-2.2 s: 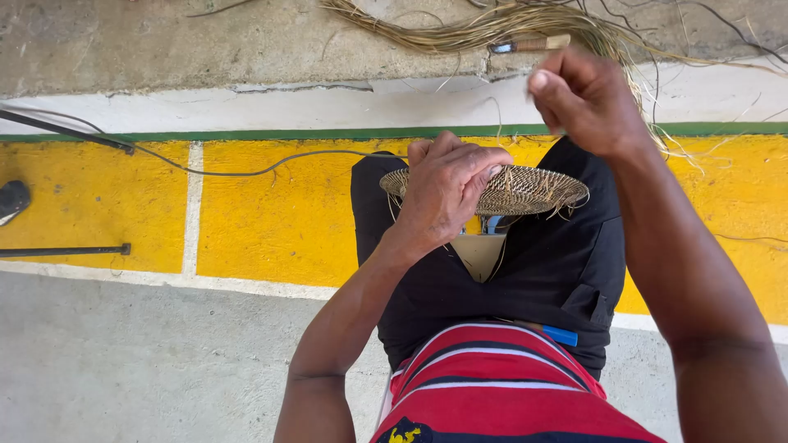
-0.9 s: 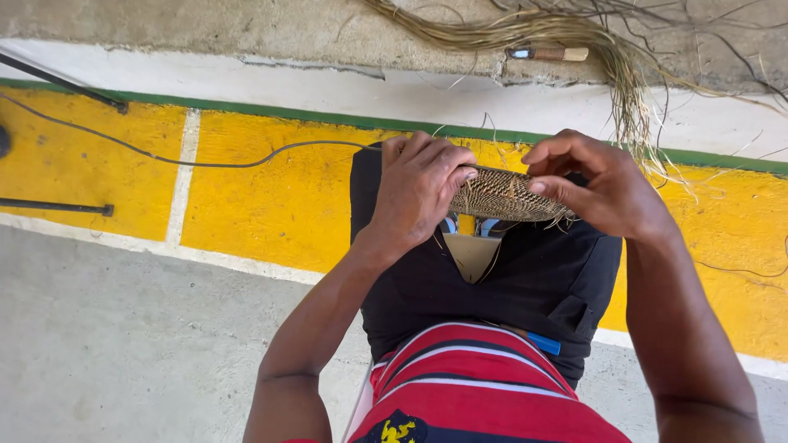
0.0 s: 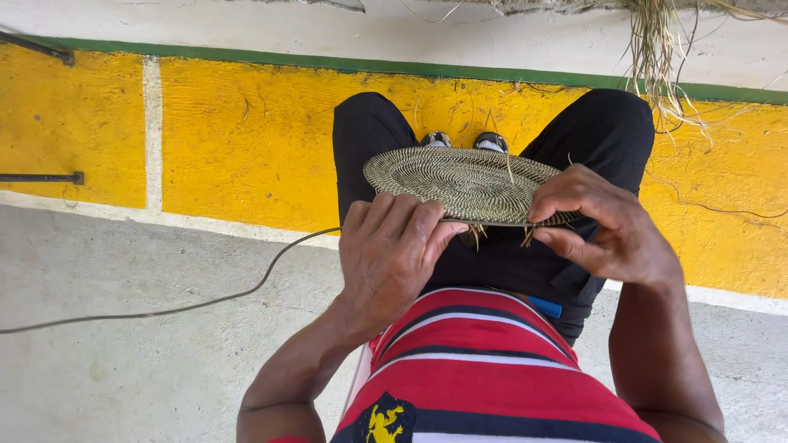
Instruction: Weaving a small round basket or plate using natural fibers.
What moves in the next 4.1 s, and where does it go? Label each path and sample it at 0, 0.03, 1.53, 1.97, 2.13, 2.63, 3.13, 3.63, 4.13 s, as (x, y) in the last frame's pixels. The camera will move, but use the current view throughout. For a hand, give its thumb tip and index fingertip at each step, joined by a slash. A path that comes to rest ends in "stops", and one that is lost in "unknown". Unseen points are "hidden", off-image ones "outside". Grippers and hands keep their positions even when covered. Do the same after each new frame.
round woven fiber plate: (474, 186) (473, 186) (473, 134) (476, 120) stops
pale fiber weaving strand: (508, 169) (509, 168) (545, 78) (579, 16) (573, 27) outside outside outside outside
left hand: (463, 236)/(442, 212) (464, 237)/(443, 213) (514, 82)/(520, 70) (539, 55)/(534, 30) (542, 61)/(540, 37) (539, 55)/(537, 33) (553, 41)/(538, 37) (552, 38)/(543, 24) (552, 40)/(547, 19)
right hand: (536, 245)/(540, 220) (533, 247)/(540, 220) (551, 99)/(559, 90) (574, 6)/(575, 14) (573, 5)/(576, 14) (557, 49)/(560, 38) outside outside outside

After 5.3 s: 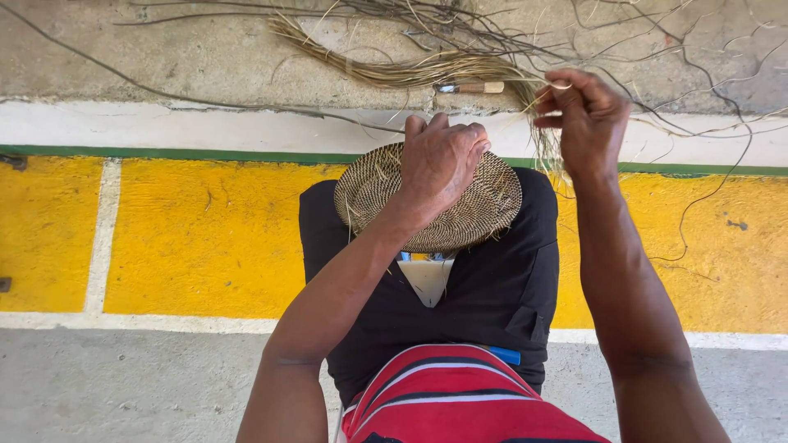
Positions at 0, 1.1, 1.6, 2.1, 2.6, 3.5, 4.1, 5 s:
round woven fiber plate: (428, 197) (429, 201) (427, 201) (426, 198) (427, 203) (426, 205) (427, 205) (431, 218)
pale fiber weaving strand: (537, 98) (549, 106) (564, 105) (530, 120) (481, 142) (551, 170) (489, 141) (486, 173)
left hand: (489, 145)/(482, 147) (486, 157)/(482, 157) (486, 153)/(483, 155) (490, 149)/(477, 135) (487, 147)/(479, 152) (460, 161)/(456, 162) (461, 161)/(458, 163) (463, 193)/(458, 181)
right hand: (561, 81)/(553, 74) (598, 59)/(590, 56) outside unknown

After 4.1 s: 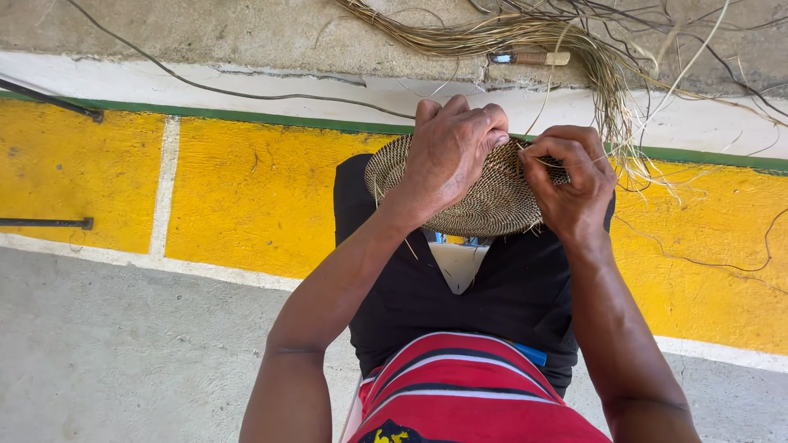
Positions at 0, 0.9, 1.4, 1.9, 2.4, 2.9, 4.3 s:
pale fiber weaving strand: (542, 113) (535, 150) (549, 73) (556, 92) (563, 112) (518, 143) (502, 155)
left hand: (506, 136)/(502, 138) (505, 173)/(500, 160) (508, 153)/(513, 147) (510, 143)/(504, 142) (502, 149)/(508, 145) (499, 144)/(504, 139) (499, 142)/(499, 142)
right hand: (522, 155)/(533, 148) (525, 141)/(517, 139) (563, 38)/(548, 52) unknown

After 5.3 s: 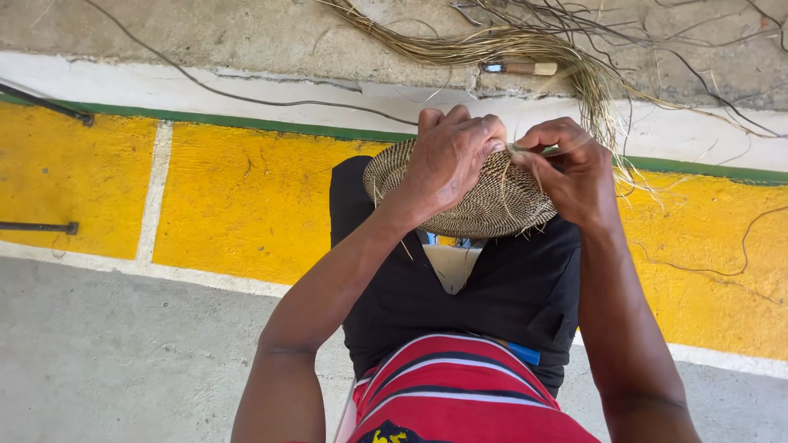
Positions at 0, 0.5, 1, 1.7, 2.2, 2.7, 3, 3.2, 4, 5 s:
pale fiber weaving strand: (510, 160) (598, 160) (570, 119) (527, 126) (522, 110) (514, 132) (517, 130) (554, 109) (567, 141) hidden
left hand: (497, 144)/(499, 144) (495, 144)/(497, 146) (500, 154)/(501, 151) (504, 161)/(507, 153) (506, 158)/(508, 151) (500, 152)/(504, 150) (502, 150)/(505, 146) (500, 154)/(514, 142) (490, 169)/(527, 149) (496, 154)/(523, 140)
right hand: (518, 161)/(527, 145) (657, 87)/(651, 80) (643, 91)/(633, 90) (531, 105)/(523, 136) (556, 51)/(541, 87) (519, 91)/(537, 121) (525, 86)/(543, 116) (545, 115)/(555, 143) (518, 168)/(510, 160) unknown

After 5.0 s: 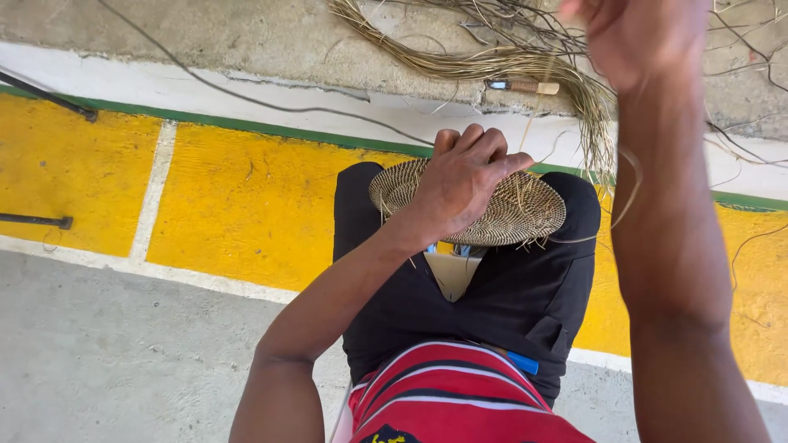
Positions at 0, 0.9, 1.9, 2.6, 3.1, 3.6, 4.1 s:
round woven fiber plate: (468, 202) (468, 205) (468, 203) (470, 202) (468, 205) (468, 208) (480, 212)
pale fiber weaving strand: hidden (524, 183) (510, 186) (507, 180) (516, 165) (509, 210) (536, 136)
left hand: (503, 174)/(530, 161) (501, 171)/(498, 160) (500, 165)/(497, 161) (500, 163)/(497, 158) (505, 169)/(506, 156) (506, 181)/(528, 165) (508, 190)/(534, 177)

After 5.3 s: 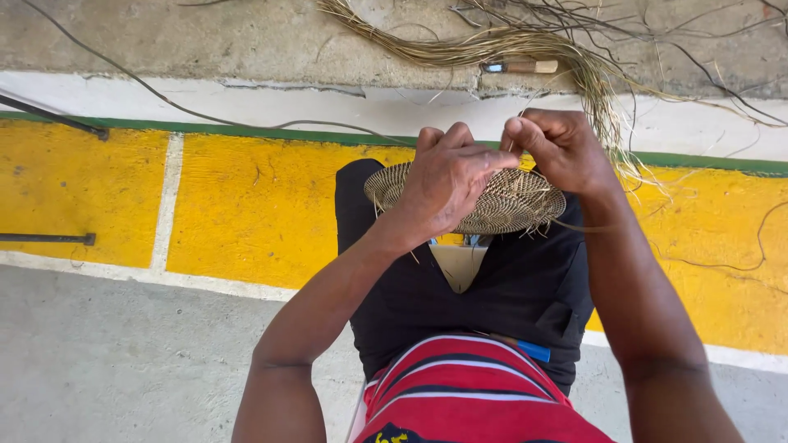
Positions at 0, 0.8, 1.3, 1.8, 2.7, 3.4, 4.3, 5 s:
round woven fiber plate: (465, 197) (468, 197) (475, 194) (468, 180) (473, 194) (471, 197) (462, 191) (463, 198)
blue-handled awl: (522, 347) (522, 347) (522, 347) (520, 331) (552, 277) (529, 231) (522, 208) (523, 230)
pale fiber weaving strand: (515, 135) (512, 111) (507, 139) (500, 126) (501, 140) (498, 152) (500, 140) (497, 154)
left hand: (493, 178)/(516, 164) (499, 166)/(518, 157) (499, 162)/(498, 148) (496, 153)/(484, 141) (506, 179)/(496, 158) (507, 193)/(496, 175) (472, 182)/(438, 154) (497, 193)/(475, 178)
right hand: (514, 123)/(506, 142) (523, 43)/(543, 78) (546, 118)/(558, 130) (501, 339)/(493, 321) (538, 304)/(531, 249) (516, 229)/(523, 201) (507, 212)/(516, 171) (509, 236)/(517, 195)

